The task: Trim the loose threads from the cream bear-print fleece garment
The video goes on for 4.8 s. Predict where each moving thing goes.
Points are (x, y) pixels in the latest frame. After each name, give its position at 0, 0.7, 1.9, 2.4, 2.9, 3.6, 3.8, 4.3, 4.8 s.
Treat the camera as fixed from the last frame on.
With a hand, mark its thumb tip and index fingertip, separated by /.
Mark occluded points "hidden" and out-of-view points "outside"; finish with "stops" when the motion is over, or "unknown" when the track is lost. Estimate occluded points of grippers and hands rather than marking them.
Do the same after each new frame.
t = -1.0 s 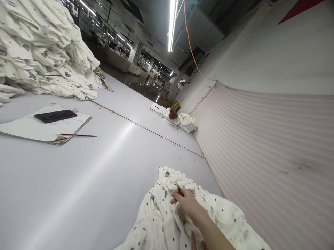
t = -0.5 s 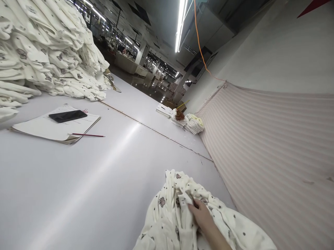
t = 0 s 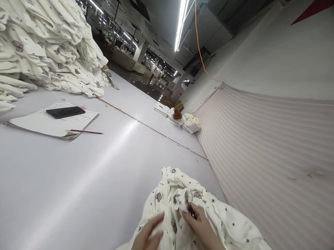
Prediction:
cream bear-print fleece garment: (183, 221) (176, 222) outside outside outside outside outside outside outside
black thread snips: (191, 210) (184, 220) (194, 249) outside outside outside outside outside outside
right hand: (183, 210)/(182, 208) (180, 226)/(179, 219) (182, 247)/outside outside outside outside outside outside outside

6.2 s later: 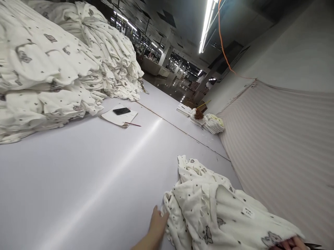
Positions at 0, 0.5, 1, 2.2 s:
cream bear-print fleece garment: (217, 217) (216, 205) (210, 208) (205, 206)
black thread snips: hidden hidden (222, 183) (188, 214)
left hand: (168, 211)/(165, 207) (171, 202)/(173, 200) (180, 211)/(183, 213) (180, 210)/(180, 212)

